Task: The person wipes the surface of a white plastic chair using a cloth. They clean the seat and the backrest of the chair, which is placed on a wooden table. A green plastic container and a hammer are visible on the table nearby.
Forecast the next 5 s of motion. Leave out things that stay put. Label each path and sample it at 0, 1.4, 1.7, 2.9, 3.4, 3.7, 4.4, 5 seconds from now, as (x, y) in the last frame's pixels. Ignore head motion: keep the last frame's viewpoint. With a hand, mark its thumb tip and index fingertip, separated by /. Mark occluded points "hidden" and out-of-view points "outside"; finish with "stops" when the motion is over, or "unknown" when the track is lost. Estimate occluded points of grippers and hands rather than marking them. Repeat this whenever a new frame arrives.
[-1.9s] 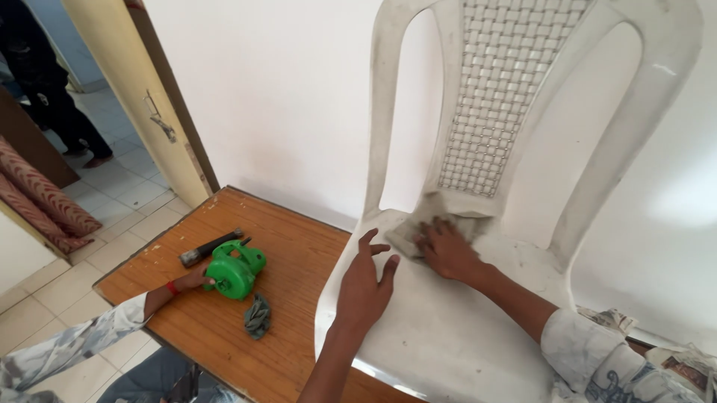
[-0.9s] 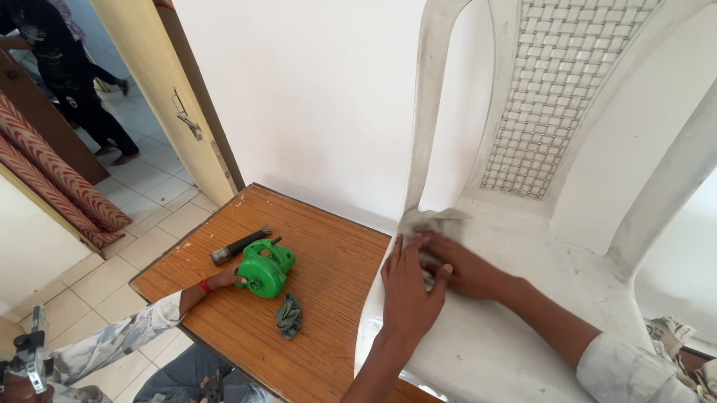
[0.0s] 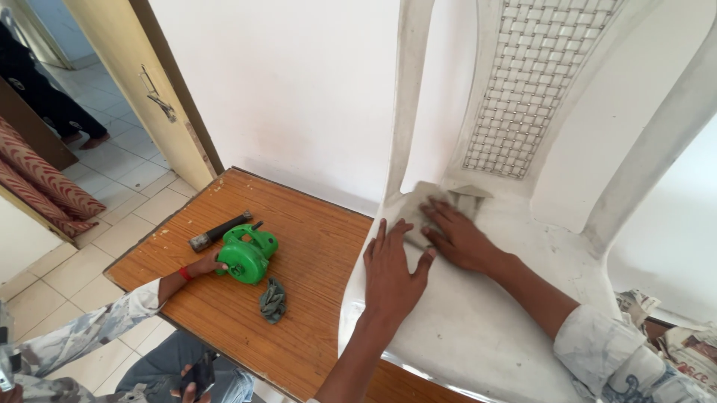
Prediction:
beige-grey cleaning cloth: (439, 213) (447, 209) (417, 238) (463, 202) (480, 241) (495, 194) (544, 32) outside
left hand: (432, 254)/(408, 226) (436, 249)/(421, 237) (428, 244)/(419, 228) (438, 259)/(430, 247) (442, 265)/(433, 256) (441, 271)/(436, 267) (445, 275)/(439, 266) (443, 279)/(436, 266)
right hand: (426, 232)/(423, 205) (438, 223)/(437, 197) (420, 270)/(396, 244) (455, 218)/(453, 194) (489, 258)/(466, 235) (509, 204)/(491, 181) (553, 63)/(554, 14) outside

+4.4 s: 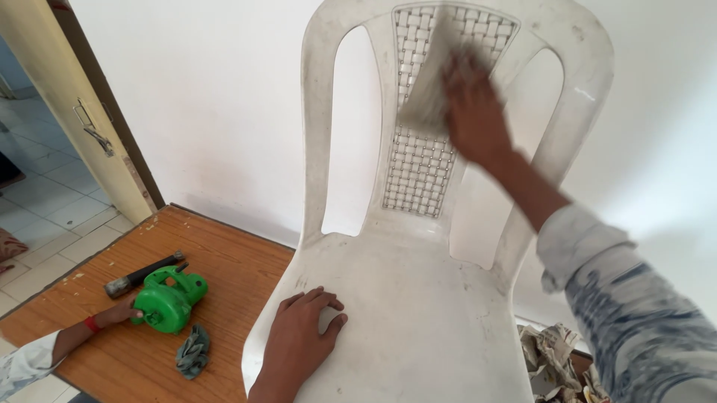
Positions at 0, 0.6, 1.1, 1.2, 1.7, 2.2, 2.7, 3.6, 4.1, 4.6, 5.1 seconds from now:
beige-grey cleaning cloth: (439, 81) (465, 24) (401, 56) (415, 7) (305, 131) (397, 31) (561, 112) (404, 329) (441, 298) (455, 311) (382, 373)
right hand: (450, 109)/(445, 66) (479, 43)/outside (415, 73)/(407, 30) (428, 29)/outside (302, 172)/(297, 132) (423, 64)/(403, 27) (554, 131)/(534, 117) (406, 360)/(384, 326) (455, 302)/(442, 291) (508, 243)/(489, 234) (424, 330)/(406, 314)

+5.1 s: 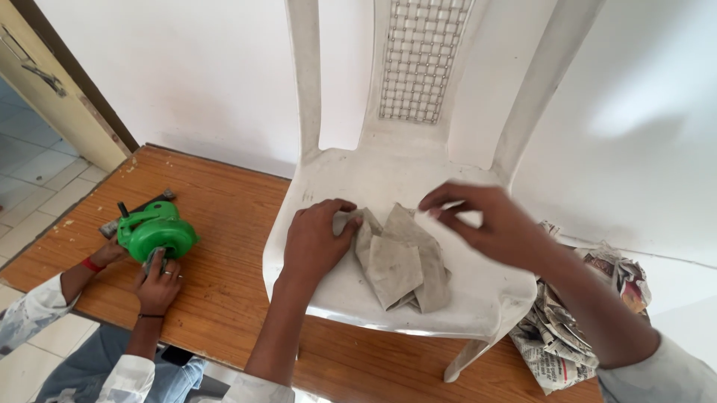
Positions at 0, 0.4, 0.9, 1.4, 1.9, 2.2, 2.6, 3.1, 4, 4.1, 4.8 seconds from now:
beige-grey cleaning cloth: (401, 260) (388, 208) (345, 302) (312, 271) (261, 279) (267, 333) (286, 357) (272, 308) (263, 283) (263, 282) (259, 272)
left hand: (357, 221)/(352, 209) (335, 210)/(335, 199) (312, 199)/(328, 198) (351, 281)/(352, 253) (284, 297)/(295, 273) (278, 351)/(268, 312) (285, 356)/(286, 337) (283, 331)/(274, 292) (270, 287)/(257, 260) (277, 285)/(257, 263) (264, 269)/(266, 261)
right hand: (436, 219)/(418, 208) (376, 244)/(384, 210) (361, 301)/(373, 258) (460, 260)/(460, 247) (463, 258)/(463, 247) (459, 256)/(459, 246) (461, 256)/(459, 248) stops

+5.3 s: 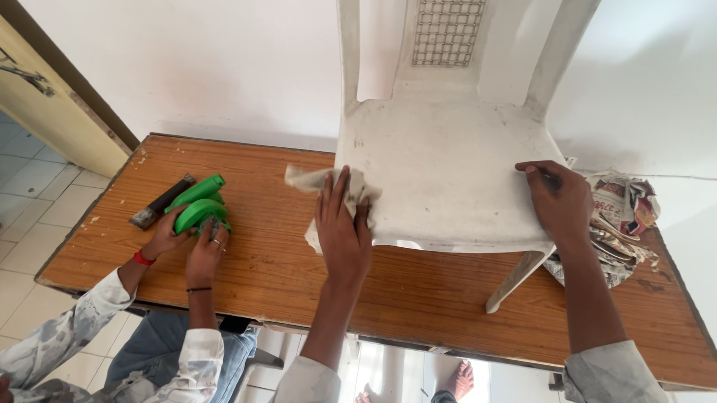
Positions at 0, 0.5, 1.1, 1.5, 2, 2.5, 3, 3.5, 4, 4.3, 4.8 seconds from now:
beige-grey cleaning cloth: (334, 199) (375, 148) (376, 127) (446, 172) (438, 171) (475, 210) (464, 198) (513, 190) (487, 201) (485, 206) (491, 208)
left hand: (364, 201)/(344, 172) (423, 162)/(396, 112) (403, 152)/(373, 120) (462, 205)/(440, 159) (415, 156)/(407, 138) (412, 144)/(396, 131) (417, 150)/(402, 136) (418, 151)/(407, 138) (418, 153)/(410, 144) (417, 153)/(410, 145) (415, 153)/(411, 150)
right hand: (530, 169)/(524, 166) (528, 172)/(521, 168) (531, 172)/(523, 168) (528, 175)/(523, 170) (436, 170)/(443, 162) (488, 239)/(469, 206) (446, 199)/(449, 175) (495, 193)/(492, 171) (498, 212)/(462, 193) (494, 208)/(461, 192) (482, 203)/(473, 194)

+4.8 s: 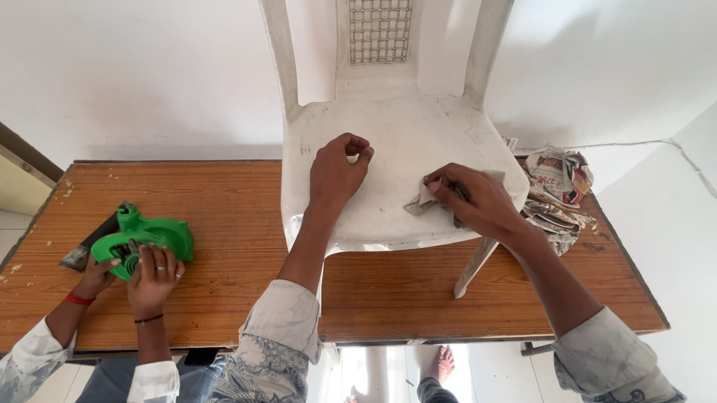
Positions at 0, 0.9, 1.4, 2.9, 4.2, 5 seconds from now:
beige-grey cleaning cloth: (448, 196) (432, 210) (456, 176) (472, 180) (423, 127) (309, 129)
left hand: (369, 151)/(365, 148) (369, 152)/(366, 151) (370, 152)/(366, 152) (374, 153)/(370, 153) (398, 176)/(389, 162) (376, 135)/(363, 118)
right hand: (439, 191)/(429, 184) (437, 192)/(426, 180) (438, 175)/(435, 152) (454, 175)/(460, 149) (404, 131)/(404, 106) (310, 146)/(297, 127)

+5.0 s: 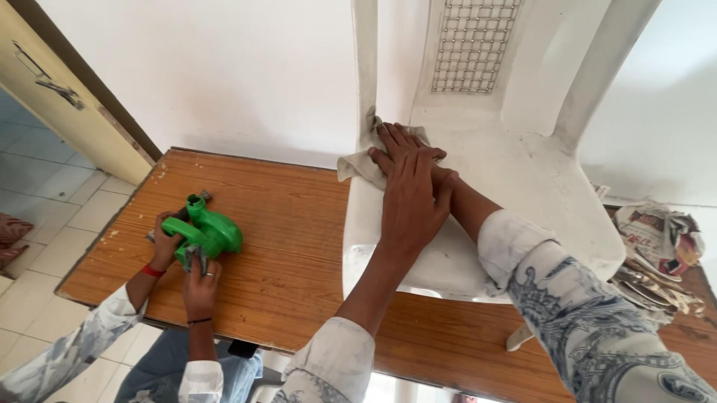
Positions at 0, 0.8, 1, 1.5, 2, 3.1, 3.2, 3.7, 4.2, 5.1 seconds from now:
beige-grey cleaning cloth: (379, 153) (403, 207) (472, 275) (518, 278) (570, 264) (555, 264) (548, 268) (546, 267) (555, 267) (535, 278)
left hand: (452, 176)/(440, 156) (444, 171)/(434, 167) (451, 177)/(438, 179) (470, 223)/(449, 204) (473, 218)/(456, 207) (454, 205)/(449, 201) (451, 205)/(449, 198) (447, 209)/(448, 179) (456, 214)/(435, 183) (452, 215)/(428, 194)
right hand: (377, 170)/(366, 150) (413, 236)/(408, 225) (456, 273)/(447, 242) (511, 279)/(503, 255) (586, 263)/(581, 243) (549, 246)/(552, 230) (529, 250)/(536, 233) (530, 249)/(536, 225) (532, 245)/(540, 217) (526, 244)/(525, 231)

